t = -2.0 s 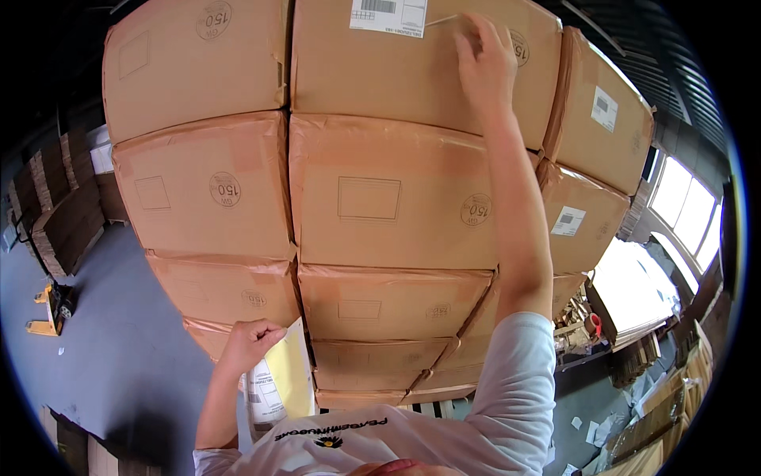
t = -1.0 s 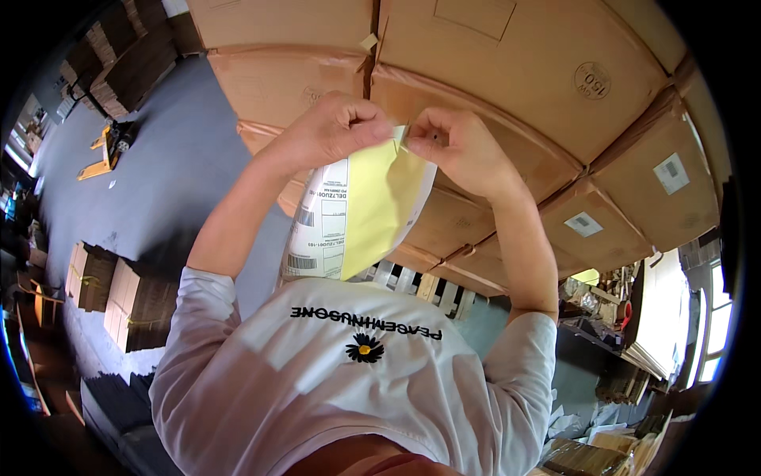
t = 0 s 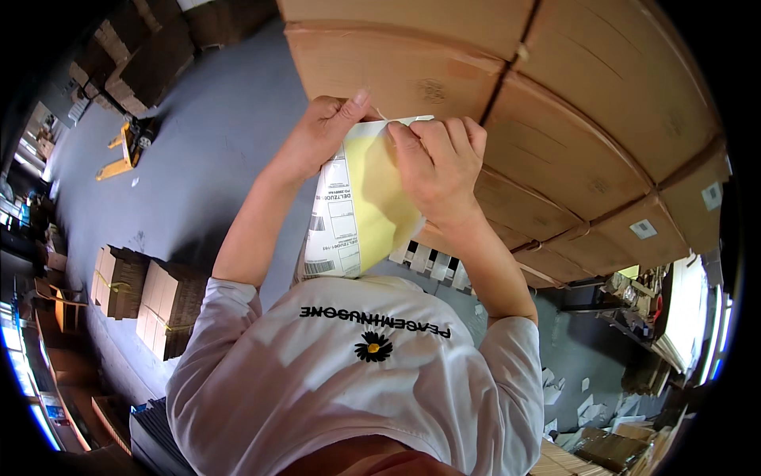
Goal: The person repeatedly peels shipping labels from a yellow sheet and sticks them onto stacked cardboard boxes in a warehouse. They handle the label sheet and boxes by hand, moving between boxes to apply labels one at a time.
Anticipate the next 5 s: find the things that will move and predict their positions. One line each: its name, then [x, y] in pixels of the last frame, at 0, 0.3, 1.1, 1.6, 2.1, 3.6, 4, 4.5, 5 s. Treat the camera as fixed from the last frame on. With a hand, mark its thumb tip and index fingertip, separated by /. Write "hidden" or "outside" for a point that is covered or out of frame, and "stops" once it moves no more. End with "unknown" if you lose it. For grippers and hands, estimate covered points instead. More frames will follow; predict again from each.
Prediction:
yellow backing sheet with shipping labels: [360, 200] [304, 186] [295, 158] [301, 154] [308, 109] [404, 209] [365, 198] [351, 167] [342, 152]
white barcode shipping label: hidden hidden hidden hidden hidden hidden [358, 182] [340, 161] [351, 137]
left hand: [374, 106]/[380, 123] [329, 118]/[331, 127] [267, 85]/[273, 86] [251, 67]/[257, 66] [231, 75]/[243, 81] [355, 194]/[353, 187] [341, 162]/[338, 158] [328, 126]/[326, 144] [335, 119]/[344, 129]
right hand: [403, 142]/[402, 128] [342, 137]/[338, 128] [354, 152]/[345, 148] [390, 157]/[399, 127] [386, 149]/[413, 117] [466, 215]/[483, 184] [375, 187]/[382, 180] [350, 148]/[352, 130] [352, 142]/[343, 130]

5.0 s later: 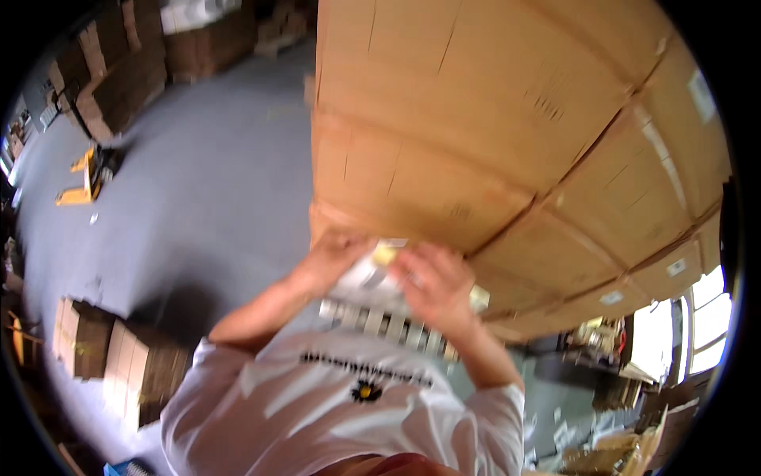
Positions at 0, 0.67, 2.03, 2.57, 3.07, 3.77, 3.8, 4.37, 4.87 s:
yellow backing sheet with shipping labels: [386, 281] [336, 269] [308, 255] [299, 187] [311, 231] [341, 266] [343, 266] [333, 253] [312, 264]
white barcode shipping label: hidden hidden hidden hidden hidden [350, 257] [352, 258] [341, 245] [319, 250]
left hand: [372, 237]/[377, 245] [324, 220]/[312, 230] [291, 205]/[291, 211] [264, 122]/[259, 134] [294, 136]/[290, 150] [271, 138]/[276, 156] [272, 140]/[276, 158] [283, 146]/[278, 169] [298, 156]/[277, 165]

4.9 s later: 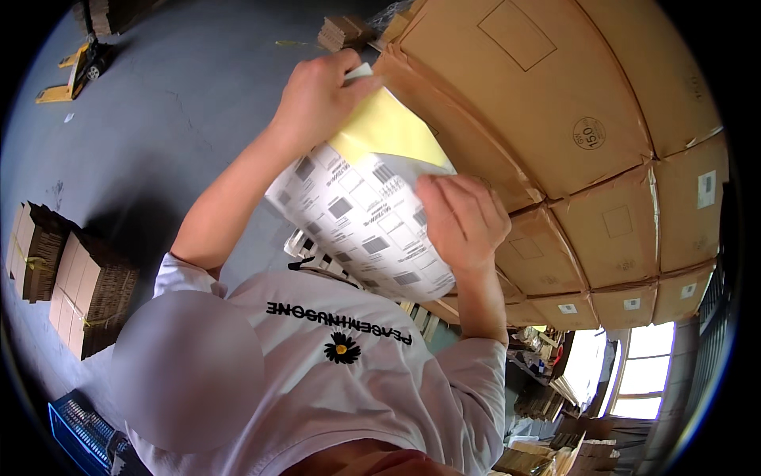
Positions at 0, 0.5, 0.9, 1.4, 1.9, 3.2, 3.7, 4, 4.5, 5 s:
yellow backing sheet with shipping labels: [363, 190] [357, 182] [337, 120] [351, 114] [354, 118] [360, 141] [397, 188] [452, 233] [487, 276] [493, 251]
white barcode shipping label: [405, 175] [517, 31] [521, 32] [517, 31] [516, 32] [506, 22] stops
white barcode shipping label: hidden hidden hidden hidden hidden hidden [439, 206] [500, 251] [536, 295] [611, 267]
left hand: [375, 81]/[346, 83] [371, 71]/[364, 54] [436, 75]/[505, 56] [425, 49]/[485, 29] [436, 49]/[475, 28] [365, 38]/[371, 20] [412, 88]/[408, 82] [467, 128]/[453, 127] [497, 173]/[482, 172] [533, 239]/[541, 214]
right hand: [425, 186]/[426, 178] [538, 53]/[541, 52] [539, 59]/[542, 60] [537, 56]/[539, 57] [539, 54]/[540, 54] [473, 60]/[513, 36] [433, 205]/[446, 186] [494, 236]/[508, 226] [523, 295]/[530, 297] [599, 264]/[607, 272]

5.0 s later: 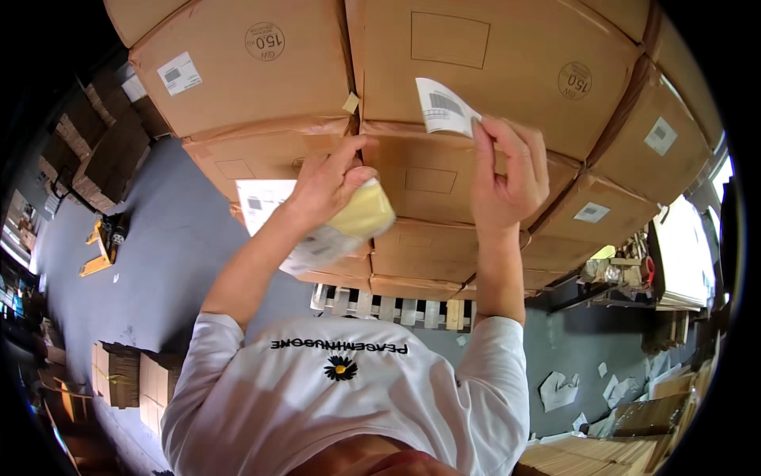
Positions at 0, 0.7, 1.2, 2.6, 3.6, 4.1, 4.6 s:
yellow backing sheet with shipping labels: [319, 223] [389, 194] [387, 180] [352, 232] [283, 264] [293, 281] [283, 281]
white barcode shipping label: [446, 109] [450, 47] [446, 45] [473, 55] stops
white barcode shipping label: hidden hidden hidden [426, 251] [333, 275] [305, 281] [295, 267]
left hand: [375, 175]/[370, 142] [418, 66]/[408, 73] [415, 65]/[403, 69] [270, 114]/[272, 137] [229, 179]/[235, 188] [267, 207]/[262, 211] [236, 224]/[237, 238]
right hand: [479, 124]/[490, 123] [487, 44]/[497, 43] [479, 41]/[488, 38] [417, 216]/[416, 204] [359, 251]/[358, 246] [331, 288]/[315, 287] [321, 276]/[307, 274]

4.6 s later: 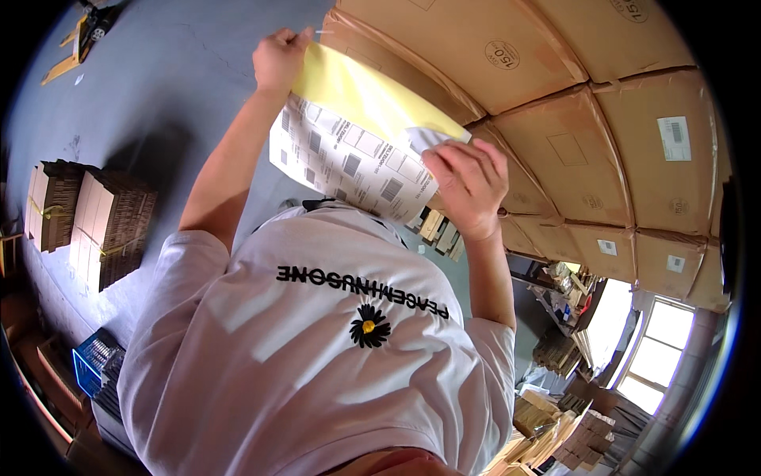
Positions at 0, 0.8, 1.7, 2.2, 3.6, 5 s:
yellow backing sheet with shipping labels: [359, 133] [307, 133] [270, 114] [305, 76] [313, 69] [371, 209]
white barcode shipping label: [429, 142] [365, 162] [384, 28] [401, 5] outside outside
left hand: [309, 30]/[296, 47] [284, 79]/[281, 95] [339, 65]/[333, 51] [369, 14]/[360, 21] [361, 2]/[344, 7] [316, 116]/[315, 134]
right hand: [436, 162]/[431, 154] [392, 180]/[379, 165] [422, 45]/[428, 37] [433, 15]/[438, 14] [444, 7]/[456, 4] [423, 228]/[443, 208]

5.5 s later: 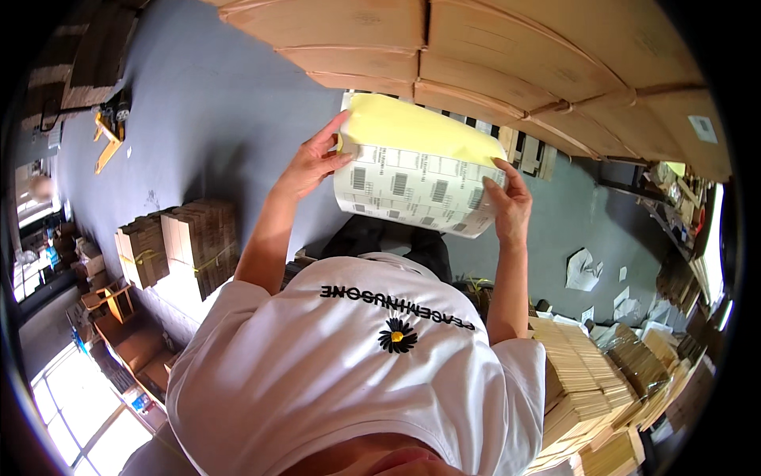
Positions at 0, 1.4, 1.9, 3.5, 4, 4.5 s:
yellow backing sheet with shipping labels: [416, 164] [444, 164] [435, 142] [407, 105] [397, 33] [414, 31]
white barcode shipping label: hidden hidden [424, 118] outside outside outside
left hand: [352, 154]/[341, 112] [413, 147]/[411, 140] [429, 100]/[419, 102] [449, 61]/[447, 47] outside outside
right hand: [487, 181]/[495, 161] [487, 184]/[495, 156] [437, 118]/[447, 123] [556, 4]/outside unknown

